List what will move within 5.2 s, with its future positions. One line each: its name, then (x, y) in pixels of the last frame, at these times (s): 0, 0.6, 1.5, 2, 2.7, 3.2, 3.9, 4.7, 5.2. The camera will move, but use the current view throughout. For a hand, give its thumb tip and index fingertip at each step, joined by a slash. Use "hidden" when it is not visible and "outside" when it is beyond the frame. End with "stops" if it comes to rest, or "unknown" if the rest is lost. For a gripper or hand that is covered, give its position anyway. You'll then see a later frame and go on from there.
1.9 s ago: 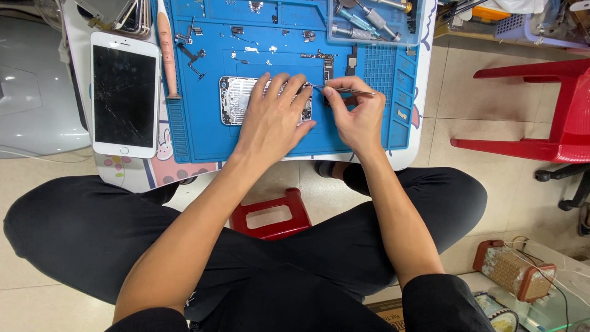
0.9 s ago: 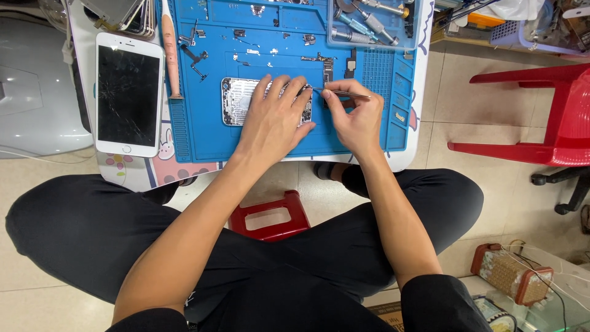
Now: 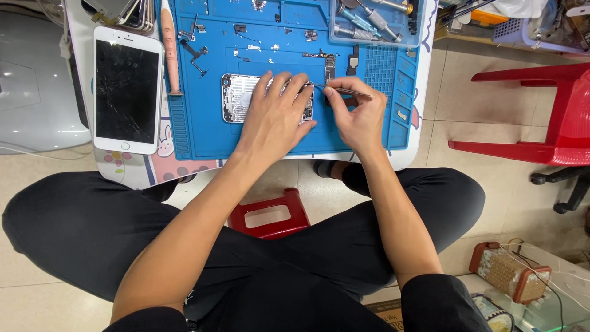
metal tweezers: (347, 91) (379, 82) (406, 67) (398, 67) stops
grey precision screwdriver: (379, 21) (379, 21) (379, 21) (379, 21) (390, 13) (352, 74) (343, 71) (337, 73) (337, 72)
right hand: (329, 88)/(327, 84) (360, 74)/(357, 68) (394, 70)/(400, 56) (402, 45)/(393, 38) (392, 20)/(403, 9) (344, 69)/(347, 73) (331, 67)/(331, 72) (324, 71)/(326, 74) (323, 71)/(325, 74)

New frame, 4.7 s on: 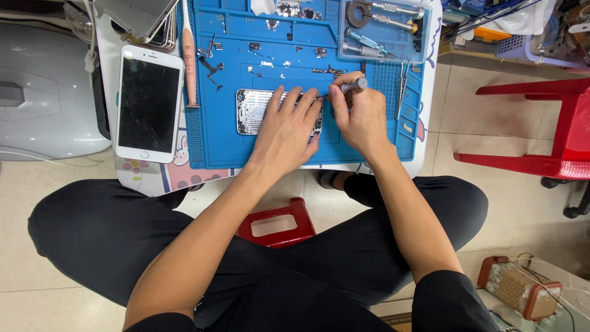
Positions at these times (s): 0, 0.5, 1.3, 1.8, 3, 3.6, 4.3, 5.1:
grey precision screwdriver: (347, 88) (346, 87) (342, 84) (331, 90) (333, 92) (337, 91) (362, 87) (354, 97)
right hand: (334, 86)/(336, 89) (333, 86)/(335, 88) (325, 85)/(335, 68) (339, 76)/(329, 75) (341, 77)/(332, 71) (344, 78)/(339, 63) (346, 92)/(348, 72) (345, 120)/(342, 83)

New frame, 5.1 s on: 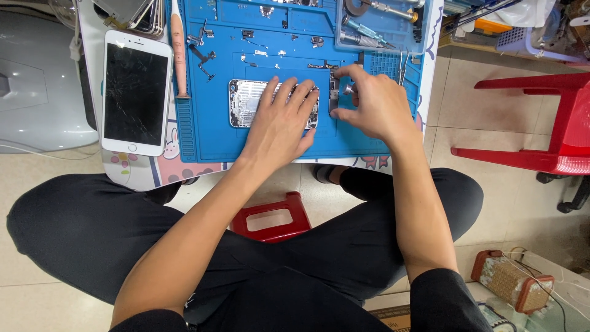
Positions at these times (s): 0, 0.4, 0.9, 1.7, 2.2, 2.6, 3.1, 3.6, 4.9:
metal tweezers: (402, 72) (402, 72) (402, 72) (402, 72) (402, 72) (412, 78) (418, 110) (432, 104) (398, 114)
grey precision screwdriver: (351, 89) (354, 85) (431, 21) (388, 27) stops
right hand: (341, 113)/(339, 74) (341, 111)/(338, 79) (459, 8)/(451, 12) (403, 34)/(398, 27) (407, 36)/(408, 27) (397, 82)/(410, 58) (404, 116)/(395, 100) (403, 101)/(397, 101) (364, 110)/(363, 110)

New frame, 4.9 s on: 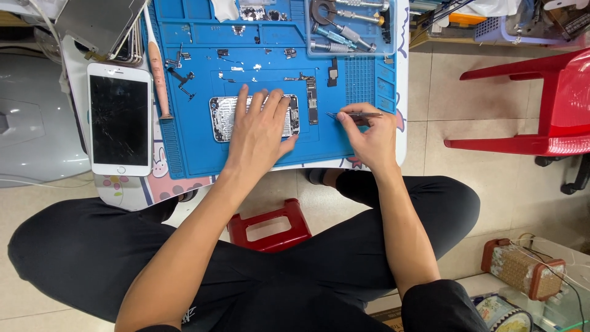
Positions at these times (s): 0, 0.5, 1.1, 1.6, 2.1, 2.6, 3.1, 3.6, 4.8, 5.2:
metal tweezers: (358, 114) (358, 114) (332, 115) (346, 136) (319, 144) (332, 139) (329, 139) (330, 138) (310, 103) (307, 103)
left hand: (292, 139)/(286, 101) (297, 134)/(296, 99) (287, 127)/(289, 127) (280, 124)/(281, 124) (279, 117)/(283, 115) (287, 118)/(292, 115) (288, 119)/(291, 115) (290, 117)/(294, 115) (290, 132)/(288, 109) (290, 132)/(288, 109)
right hand: (341, 113)/(340, 112) (337, 112)/(335, 112) (309, 119)/(307, 119) (324, 120)/(330, 112) (302, 121)/(305, 120) (310, 124)/(313, 129) (308, 124)/(308, 132) (309, 122)/(308, 129) (301, 99)/(302, 101) (300, 100)/(300, 100)

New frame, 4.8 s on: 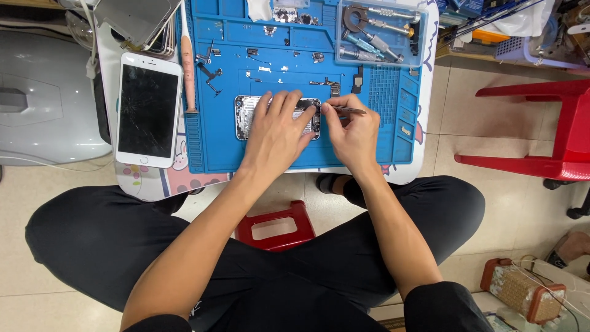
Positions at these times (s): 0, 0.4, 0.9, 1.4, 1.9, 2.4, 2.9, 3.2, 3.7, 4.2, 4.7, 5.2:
metal tweezers: (344, 110) (341, 110) (341, 110) (342, 110) (337, 112) (339, 111) (339, 111) (355, 109) (410, 87) (406, 88) (397, 94) (397, 94)
right hand: (326, 104)/(326, 106) (325, 105)/(325, 105) (325, 106)/(326, 104) (326, 105)/(327, 104) (325, 105)/(325, 106) (326, 106)/(325, 106) (326, 106)/(326, 107) (333, 101)/(335, 100) (404, 91)/(406, 73) (400, 87)/(406, 73) (416, 56)/(410, 58) (385, 44)/(387, 33)

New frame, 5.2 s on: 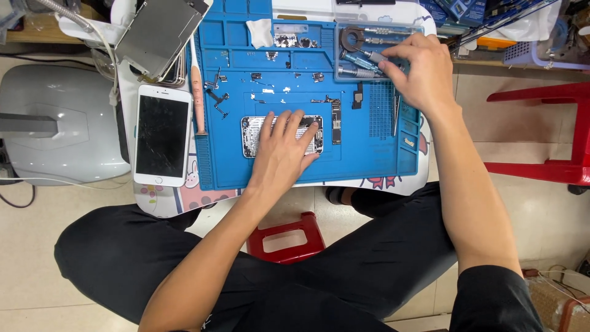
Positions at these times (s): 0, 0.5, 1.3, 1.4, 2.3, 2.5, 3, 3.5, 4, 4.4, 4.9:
grey precision screwdriver: (378, 58) (397, 62) (342, 113) (349, 110) (339, 113) (338, 114) (334, 114) (330, 113) (317, 117) stops
right hand: (383, 61)/(384, 51) (382, 61)/(385, 55) (329, 113)/(338, 109) (333, 110)/(340, 109) (325, 117)/(331, 112) (325, 117)/(330, 111) (322, 117)/(327, 111) (318, 115)/(320, 99) (323, 106)/(316, 102) (322, 105)/(313, 103) (321, 104)/(316, 97)

